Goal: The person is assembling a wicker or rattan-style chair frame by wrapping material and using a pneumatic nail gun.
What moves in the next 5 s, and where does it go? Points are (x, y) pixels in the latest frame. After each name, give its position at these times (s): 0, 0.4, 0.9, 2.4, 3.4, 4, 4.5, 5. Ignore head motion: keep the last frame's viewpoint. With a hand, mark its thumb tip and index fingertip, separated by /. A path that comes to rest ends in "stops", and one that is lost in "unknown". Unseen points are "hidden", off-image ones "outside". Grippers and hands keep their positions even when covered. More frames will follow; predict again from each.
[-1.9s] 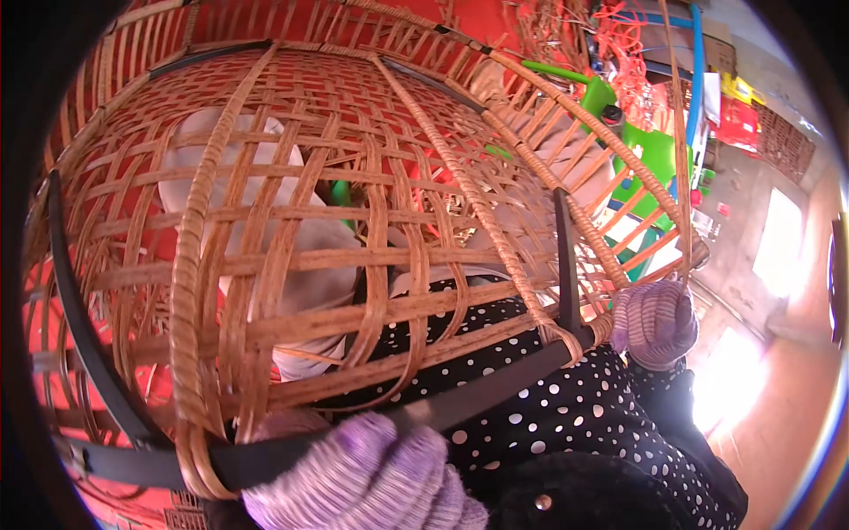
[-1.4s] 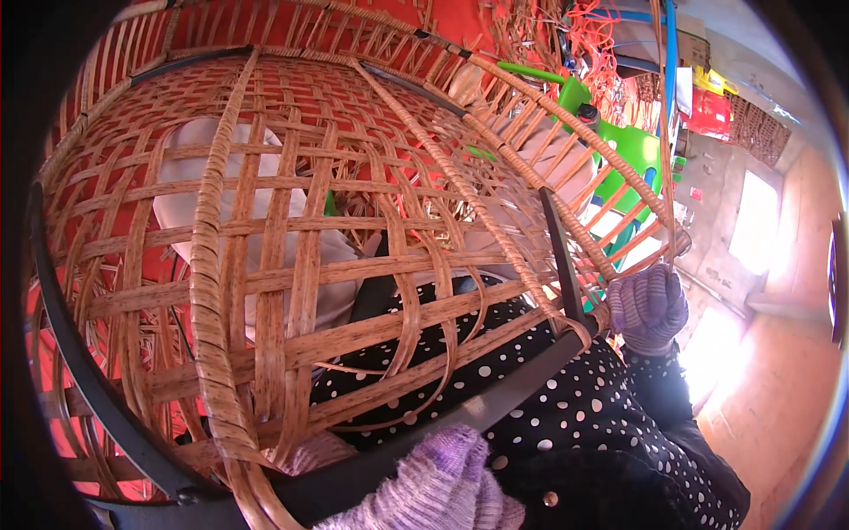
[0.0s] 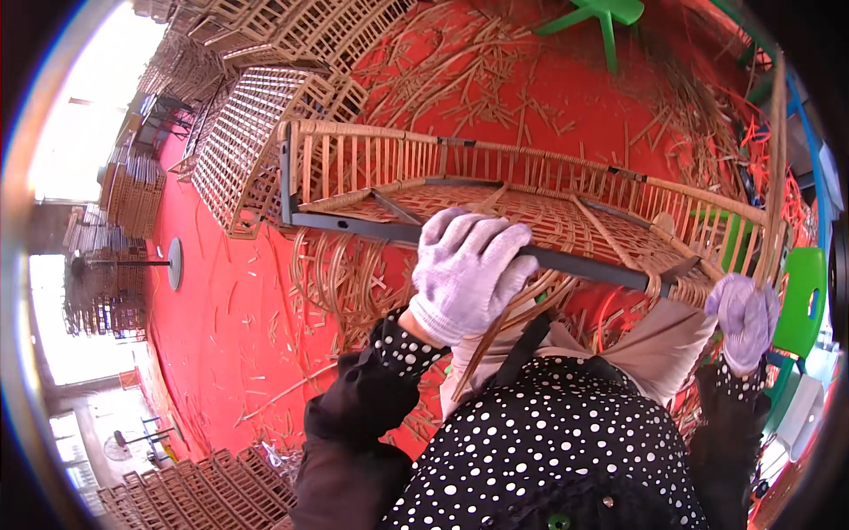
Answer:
woven rattan chair frame: (517, 219) (590, 209) (584, 200) (548, 166) (597, 208) (546, 160) (567, 161) (572, 171)
left hand: (527, 261)/(520, 233) (571, 227)/(563, 191) (634, 170)/(639, 143) (683, 234)/(656, 172) (655, 221)/(688, 198) (663, 216)/(670, 195) (647, 215)/(659, 185) (663, 210)/(670, 194)
right hand: (760, 298)/(734, 320) (779, 210)/(756, 225) (776, 167)/(777, 209) unknown

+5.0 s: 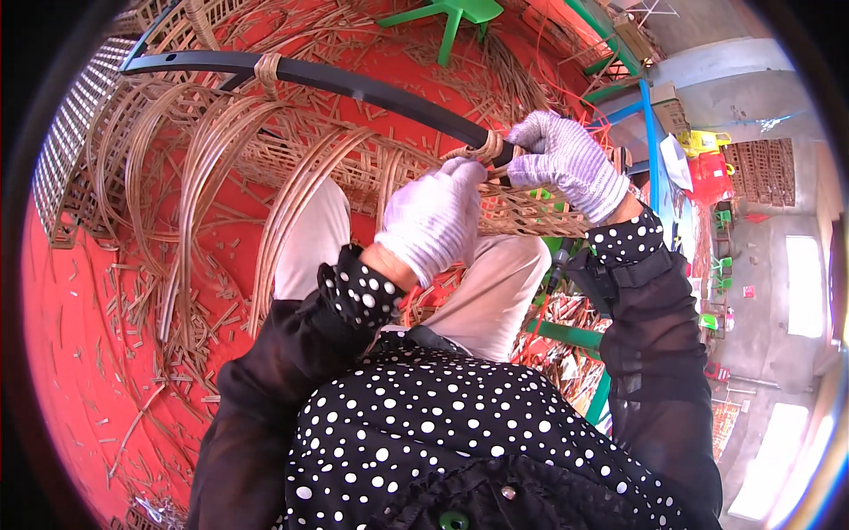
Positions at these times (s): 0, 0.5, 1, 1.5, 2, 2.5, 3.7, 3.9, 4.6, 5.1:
woven rattan chair frame: (371, 152) (398, 174) (432, 236) (443, 239) (400, 230) (346, 183) (394, 202) (390, 203) (362, 179) (377, 196)
brown rattan strip: (464, 158) (479, 220) (351, 306) (332, 266) (365, 132) (342, 407) (355, 322) (358, 318) (421, 299) (472, 252)
left hand: (471, 189)/(480, 173) (521, 268)/(526, 253) (491, 236)/(482, 198) (431, 267)/(413, 234) (443, 187)/(415, 159) (424, 248)/(433, 224) (499, 124)/(493, 99) (495, 82)/(487, 44) (430, 192)/(431, 194) (479, 245)/(479, 266)
right hand: (507, 167)/(506, 145) (492, 189)/(496, 163) (481, 315)/(509, 304) (488, 362)/(491, 320) (447, 325)/(456, 271) (473, 227)/(479, 204) (453, 236)/(465, 181) (456, 225)/(463, 186) (459, 226)/(464, 185) (450, 228)/(465, 190)

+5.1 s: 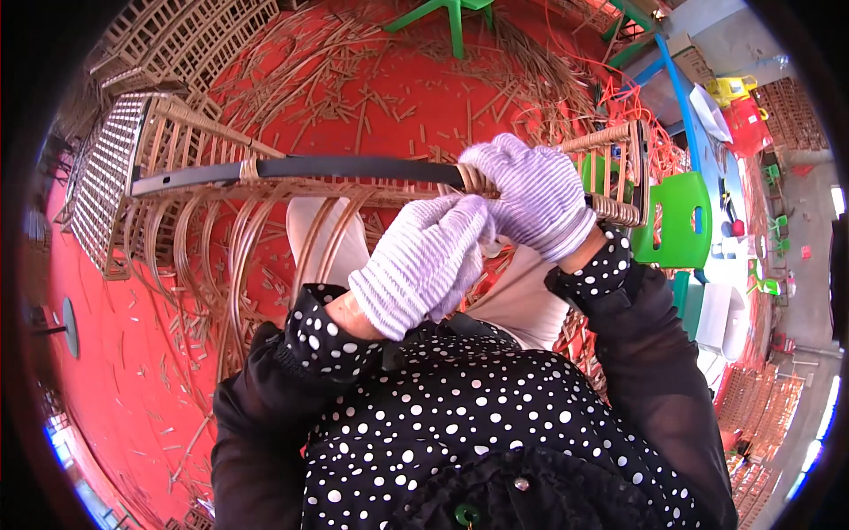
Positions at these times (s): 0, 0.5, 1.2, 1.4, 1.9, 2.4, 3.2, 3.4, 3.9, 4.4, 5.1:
woven rattan chair frame: (385, 183) (406, 181) (436, 183) (493, 178) (503, 190) (479, 162) (398, 200) (394, 203) (395, 201) (385, 188) (465, 157)
grey pneumatic nail gun: hidden hidden hidden hidden (611, 204) (663, 204) (604, 213) (598, 213) (577, 203) (656, 207) (622, 197)
brown rattan strip: (475, 219) (484, 285) (481, 99) (481, 92) (409, 83) (470, 90) (508, 93) (512, 92) (517, 87) (495, 84) (510, 256)
left hand: (478, 210)/(486, 232) (468, 216)/(484, 183) (436, 176)/(462, 156) (432, 180)/(467, 159) (428, 152)/(406, 172) (465, 152)/(444, 169) (488, 161)/(480, 158) (483, 163)/(484, 163) (484, 165)/(492, 163) (492, 153)/(476, 162) (456, 220)/(449, 171)
right hand: (460, 201)/(468, 164) (447, 211)/(478, 183) (519, 212)/(543, 168) (700, 223)/(705, 214) (599, 219)/(626, 223) (647, 219)/(645, 223) (633, 329)/(630, 292) (634, 330)/(623, 286) (634, 327)/(607, 261) (668, 284)/(667, 247) (617, 240)/(631, 226)

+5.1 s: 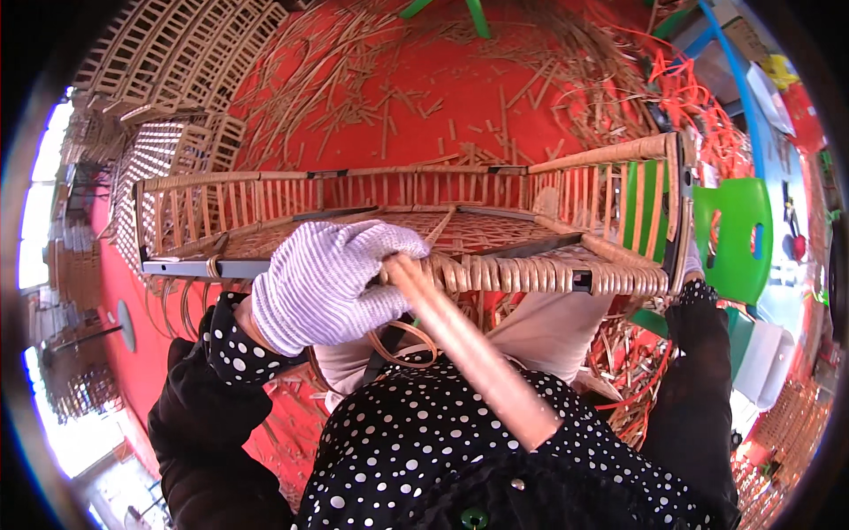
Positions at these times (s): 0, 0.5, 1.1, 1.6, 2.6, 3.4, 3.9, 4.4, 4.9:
woven rattan chair frame: (424, 225) (458, 165) (497, 188) (479, 200) (339, 254) (395, 236) (382, 247) (353, 249) (305, 251)
grey pneumatic nail gun: (665, 224) (668, 202) (667, 230) (667, 230) (667, 230) (667, 230) (667, 230) (667, 230) hidden
pink-handled cutting pliers: (706, 438) (706, 438) (706, 438) (705, 428) (464, 252) (751, 351) (692, 469) hidden hidden
brown rattan strip: (471, 351) (473, 167) (356, 124) (247, 100) (330, 110) (408, 155) hidden hidden hidden
brown rattan strip: hidden hidden hidden hidden (382, 323) (382, 323) (382, 323) (620, 348) (403, 214)
left hand: (412, 308)/(403, 249) (427, 163)/(424, 115) (371, 158)/(400, 113) (340, 115)/(368, 112) (380, 189)/(410, 184) (380, 236)/(415, 154) (396, 191)/(428, 157) (387, 256)/(395, 196) (453, 271)/(411, 207)
right hand: (669, 248)/(686, 231) (656, 222)/(677, 208) (686, 422)/(707, 431) (696, 433)/(701, 440) (521, 253)/(530, 181) (738, 344)/(758, 338) (678, 322)/(693, 296) (515, 316)/(481, 297) (560, 291)/(508, 348)

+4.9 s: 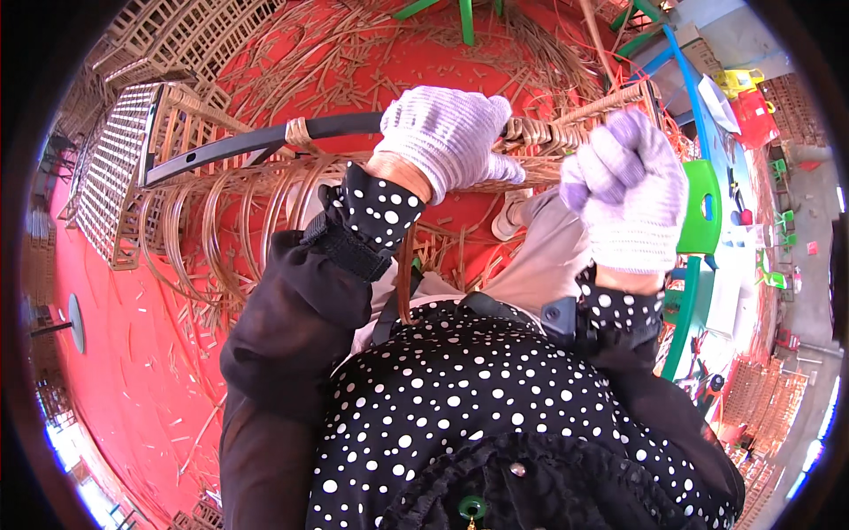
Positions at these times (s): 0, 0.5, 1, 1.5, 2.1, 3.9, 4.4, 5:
woven rattan chair frame: (365, 152) (370, 165) (403, 169) (419, 168) (391, 143) (407, 159) (415, 160) (433, 159)
brown rattan strip: (600, 53) (552, 29) (516, 30) (498, 58) hidden (425, 112) (469, 179) (436, 67)
left hand: (514, 171)/(477, 123) (512, 179)/(483, 144) (500, 191)/(519, 109) (480, 179)/(507, 142) (477, 169)/(481, 143) (464, 192)/(460, 156) (495, 225)/(482, 211) (489, 96)/(466, 87)
right hand: (644, 108)/(627, 137) (616, 79)/(592, 124) (508, 7)/(497, 28) (484, 83)/(494, 62) (500, 139)/(509, 118) (490, 167)/(494, 140) (487, 166)/(489, 134) (469, 172)/(482, 154)

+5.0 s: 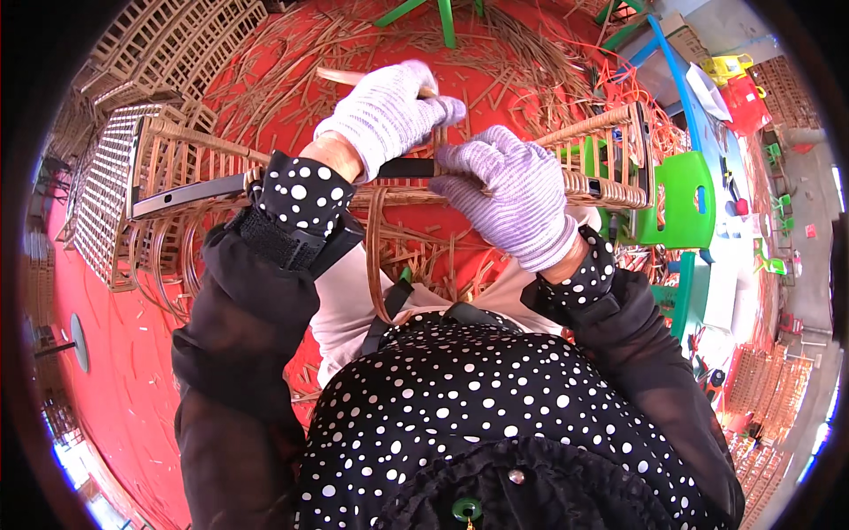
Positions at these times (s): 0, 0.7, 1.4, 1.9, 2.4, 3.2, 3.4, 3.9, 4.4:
woven rattan chair frame: (398, 179) (425, 170) (494, 177) (481, 148) (438, 171) (391, 182) (395, 185) (400, 185) (437, 167)
grey pneumatic nail gun: hidden hidden (617, 185) (657, 196) (743, 230) (603, 187) (594, 191) (555, 157) (723, 227)
brown rattan strip: (398, 82) (453, 51) (391, 59) (434, 62) (482, 60) (497, 49) (499, 45) (502, 42) (462, 29)
left hand: (455, 107)/(432, 99) (409, 179)/(428, 161) (401, 150)/(369, 165) (428, 146)/(396, 163) (452, 152)/(433, 152) (462, 155)/(466, 152) (459, 156)/(466, 153) (464, 159)/(469, 154) (439, 148)/(446, 132)
right hand: (435, 189)/(448, 170) (457, 194)/(477, 151) (625, 217)/(640, 215) (603, 192)/(621, 185) (738, 257)/(738, 248) (617, 307)/(620, 291) (611, 306)/(615, 294) (616, 274)/(628, 267) (722, 238)/(710, 238)

